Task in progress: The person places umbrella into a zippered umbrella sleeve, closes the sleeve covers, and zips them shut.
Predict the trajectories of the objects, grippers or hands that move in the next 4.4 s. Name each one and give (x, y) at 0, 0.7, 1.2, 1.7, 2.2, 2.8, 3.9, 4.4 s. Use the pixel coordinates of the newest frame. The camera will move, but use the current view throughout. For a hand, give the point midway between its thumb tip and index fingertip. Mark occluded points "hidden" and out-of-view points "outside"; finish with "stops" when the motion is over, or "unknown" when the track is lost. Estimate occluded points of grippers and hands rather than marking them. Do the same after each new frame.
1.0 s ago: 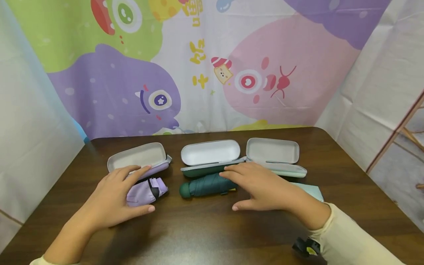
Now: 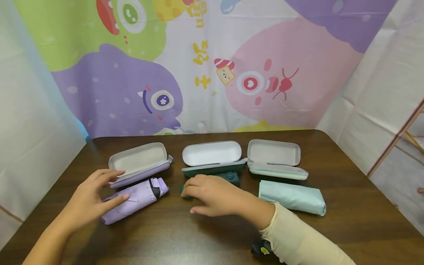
purple folded umbrella: (135, 199) (135, 199) (135, 199) (132, 201) (132, 201) (137, 200) (137, 183) (141, 186)
purple zippered umbrella case: (140, 164) (140, 164) (140, 164) (140, 164) (133, 165) (132, 166) (130, 169) (134, 175)
left hand: (130, 182) (113, 169) (116, 163) (120, 158) (113, 160) (110, 160) (109, 162) (113, 165)
right hand: (186, 199) (157, 199) (146, 197) (147, 195) (141, 194) (145, 193) (147, 173) (148, 176)

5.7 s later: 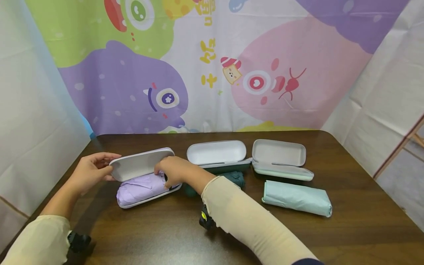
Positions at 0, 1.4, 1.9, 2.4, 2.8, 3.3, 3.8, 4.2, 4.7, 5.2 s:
purple zippered umbrella case: (144, 176) (145, 176) (145, 177) (146, 178) (147, 179) (147, 181) (148, 187) stops
left hand: (120, 161) (122, 162) (122, 163) (123, 165) (124, 168) (128, 176) (130, 179) (133, 184) stops
right hand: (161, 179) (172, 173) (171, 174) (169, 159) (168, 155) (169, 162) (172, 173) (172, 176) (173, 176) (184, 168)

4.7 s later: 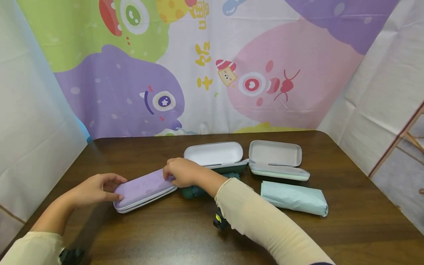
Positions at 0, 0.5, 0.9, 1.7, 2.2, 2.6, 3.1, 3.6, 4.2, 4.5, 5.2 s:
purple zippered umbrella case: (145, 190) (145, 189) (146, 189) (146, 188) (145, 181) (142, 176) (146, 169) (158, 164) (163, 154) (156, 158) (149, 165)
left hand: (129, 188) (128, 187) (131, 189) (134, 187) (130, 175) (125, 172) (124, 169) (135, 162) (151, 156) (145, 155) (139, 156)
right hand: (170, 178) (181, 170) (185, 169) (184, 169) (181, 168) (179, 167) (180, 156) (187, 152) (187, 152) (182, 162) (184, 159)

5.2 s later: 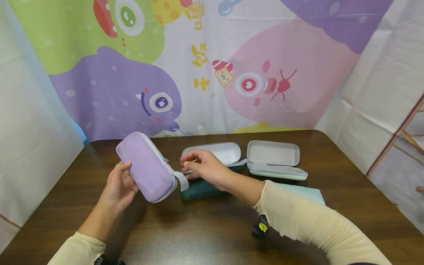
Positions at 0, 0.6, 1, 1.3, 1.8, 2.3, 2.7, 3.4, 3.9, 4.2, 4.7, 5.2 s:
purple zippered umbrella case: (146, 167) (158, 171) (159, 174) (161, 175) (162, 177) (167, 179) (172, 185) (172, 200) (179, 208) (180, 200) (176, 170) (168, 160)
left hand: (136, 158) (147, 159) (149, 162) (151, 162) (152, 162) (157, 162) (162, 167) (168, 179) (177, 186) (176, 186) (157, 184) (147, 166)
right hand: (181, 160) (176, 167) (179, 167) (181, 163) (181, 158) (182, 153) (185, 146) (182, 152) (180, 160) (180, 158) (195, 132) (201, 135)

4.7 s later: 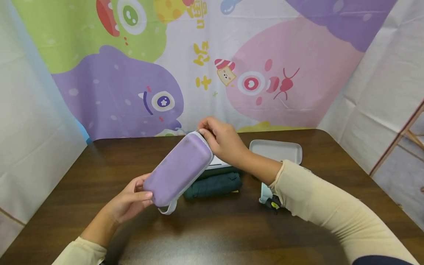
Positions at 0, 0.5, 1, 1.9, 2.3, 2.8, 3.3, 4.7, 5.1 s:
purple zippered umbrella case: (178, 169) (170, 159) (159, 158) (155, 155) (156, 153) (158, 153) (156, 156) (164, 172) (163, 156)
left hand: (160, 183) (149, 165) (134, 153) (143, 153) (149, 152) (153, 154) (152, 157) (154, 168) (144, 157)
right hand: (198, 131) (203, 134) (195, 156) (188, 165) (185, 169) (185, 171) (184, 172) (196, 144) (198, 143)

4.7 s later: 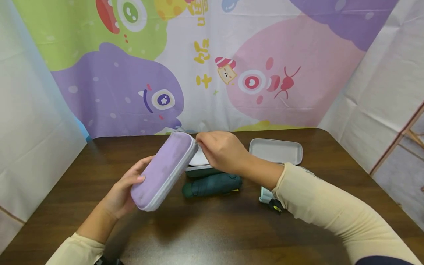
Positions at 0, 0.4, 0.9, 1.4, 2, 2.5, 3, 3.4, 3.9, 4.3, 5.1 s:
purple zippered umbrella case: (164, 171) (163, 155) (162, 153) (164, 159) (168, 167) (170, 174) (170, 176) (167, 173) (153, 168) (141, 167) (133, 174)
left hand: (154, 167) (144, 156) (140, 156) (140, 159) (145, 161) (148, 166) (148, 166) (144, 163) (132, 162) (121, 162) (116, 166)
right hand: (196, 143) (198, 142) (201, 147) (203, 144) (203, 143) (198, 151) (202, 157) (209, 157) (225, 148) (238, 148) (245, 161)

